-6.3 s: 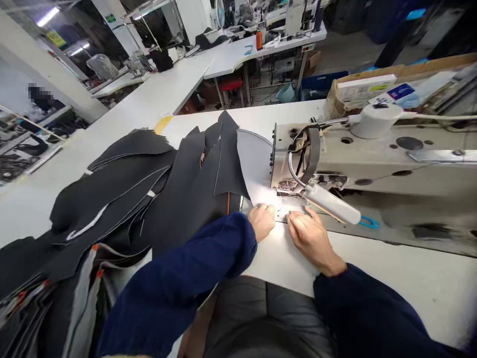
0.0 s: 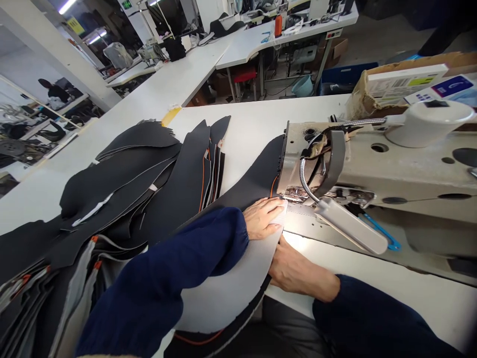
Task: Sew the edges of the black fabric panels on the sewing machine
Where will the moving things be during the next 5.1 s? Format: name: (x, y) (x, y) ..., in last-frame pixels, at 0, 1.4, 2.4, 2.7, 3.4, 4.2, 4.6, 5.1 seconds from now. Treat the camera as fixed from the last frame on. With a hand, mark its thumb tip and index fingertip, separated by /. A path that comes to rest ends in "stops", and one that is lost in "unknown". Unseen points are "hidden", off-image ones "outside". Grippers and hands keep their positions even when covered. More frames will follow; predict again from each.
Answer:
black panel with orange piping: (235, 204) (229, 198) (237, 176) (234, 171) (234, 164) stops
grey-backed curved fabric panel: (231, 278) (250, 236) (258, 203) (260, 193) (261, 178) (261, 170) (260, 169) (261, 166)
left hand: (279, 226)/(285, 210) (277, 242)/(277, 234) (273, 237)/(276, 231) (275, 228)/(278, 221) (274, 223)/(280, 217) (281, 217)/(279, 217) (282, 218)/(282, 214) (273, 225)/(280, 216)
right hand: (264, 272)/(263, 266) (268, 287)/(258, 266) (271, 268)/(266, 258) (265, 266)/(260, 255) (266, 248)/(261, 250) (272, 240)/(266, 232) (275, 236)/(272, 226) (282, 232)/(278, 220)

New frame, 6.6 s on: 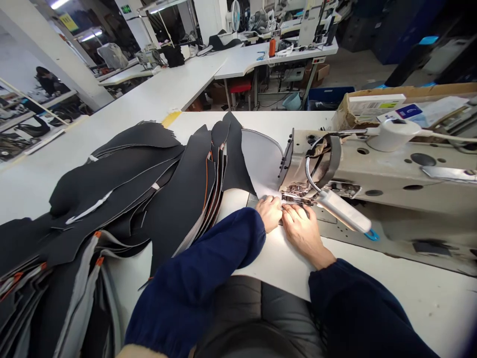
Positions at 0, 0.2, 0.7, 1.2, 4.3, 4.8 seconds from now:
black panel with orange piping: (236, 159) (235, 158) (227, 156) (216, 157) outside hidden
grey-backed curved fabric panel: (262, 164) (262, 160) (257, 158) (242, 163) outside hidden
black panel with orange piping: (183, 194) (183, 194) (183, 194) (183, 194) hidden (236, 237)
grey-backed curved fabric panel: hidden hidden hidden hidden (130, 160) (187, 235)
left hand: (278, 213)/(279, 210) (280, 208)/(279, 207) (284, 208)/(283, 206) (284, 209)/(282, 206) (132, 166)/(135, 159) (170, 215)/(187, 208)

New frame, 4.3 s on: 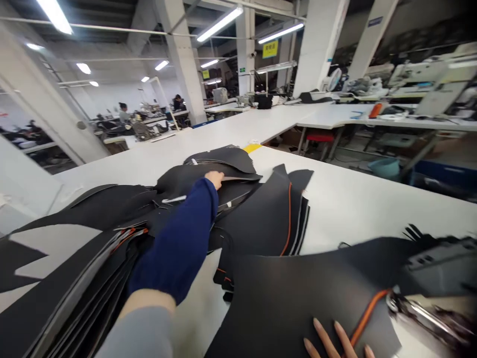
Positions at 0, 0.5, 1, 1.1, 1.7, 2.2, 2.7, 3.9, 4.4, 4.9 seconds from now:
black panel with orange piping: hidden (294, 316) (257, 349) (257, 352) (282, 261) (284, 269) (289, 264) (283, 271) (293, 264) (292, 255)
grey-backed curved fabric panel: (220, 177) (275, 295) (302, 292) (302, 290) (275, 350) outside outside outside outside (334, 322)
left hand: (219, 182)/(223, 178) (263, 259)/(278, 259) (304, 264)/(313, 258) (298, 257)/(314, 252) (343, 320)/(337, 305) (371, 351)/(377, 327) (384, 357)/(393, 335) outside/(387, 356) outside/(385, 344) outside/(381, 349)

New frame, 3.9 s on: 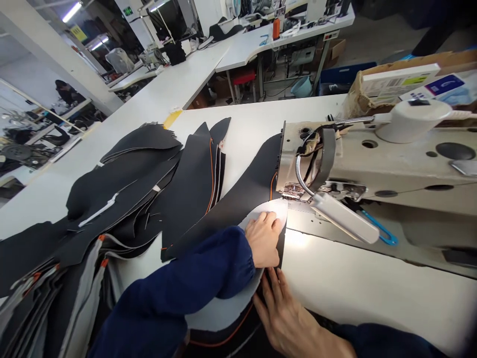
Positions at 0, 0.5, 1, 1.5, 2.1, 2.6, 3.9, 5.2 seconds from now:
black panel with orange piping: (227, 212) (232, 202) (230, 196) (234, 182) (238, 173) (234, 168) (231, 162) (232, 161)
grey-backed curved fabric panel: (242, 259) (246, 252) (251, 226) (259, 202) (262, 190) (261, 186) (262, 176) (259, 168)
left hand: (274, 249)/(279, 226) (278, 238)/(280, 220) (276, 232)/(279, 224) (276, 231)/(278, 224) (281, 224)/(280, 218) (276, 228)/(276, 224) (273, 223)/(271, 221) (279, 218)/(278, 215)
right hand: (256, 313)/(252, 288) (271, 287)/(263, 264) (270, 276)/(262, 254) (271, 268)/(264, 250) (277, 248)/(268, 237) (273, 247)/(266, 239) (270, 240)/(267, 229) (273, 235)/(270, 225)

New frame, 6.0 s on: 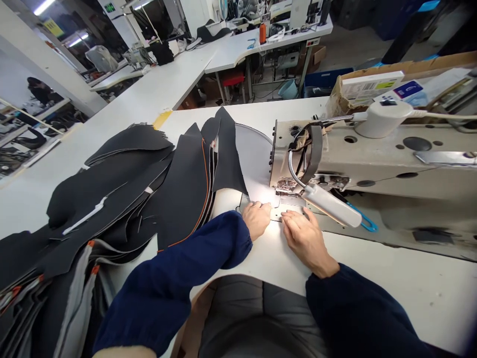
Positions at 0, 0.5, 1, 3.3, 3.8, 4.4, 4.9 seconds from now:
black panel with orange piping: (227, 159) (228, 157) (227, 155) outside outside hidden hidden
grey-backed curved fabric panel: (254, 164) (256, 159) (254, 153) outside outside hidden hidden
black panel with orange piping: (183, 189) (183, 189) (183, 189) (157, 198) (184, 207) (215, 218) (224, 198)
grey-backed curved fabric panel: hidden hidden hidden hidden hidden (138, 154) (217, 279)
left hand: (264, 216)/(271, 211) (270, 215)/(271, 214) (276, 204)/(273, 203) (216, 208)/(216, 207) (147, 184)/(145, 179) (130, 177)/(147, 173) (263, 212)/(261, 193)

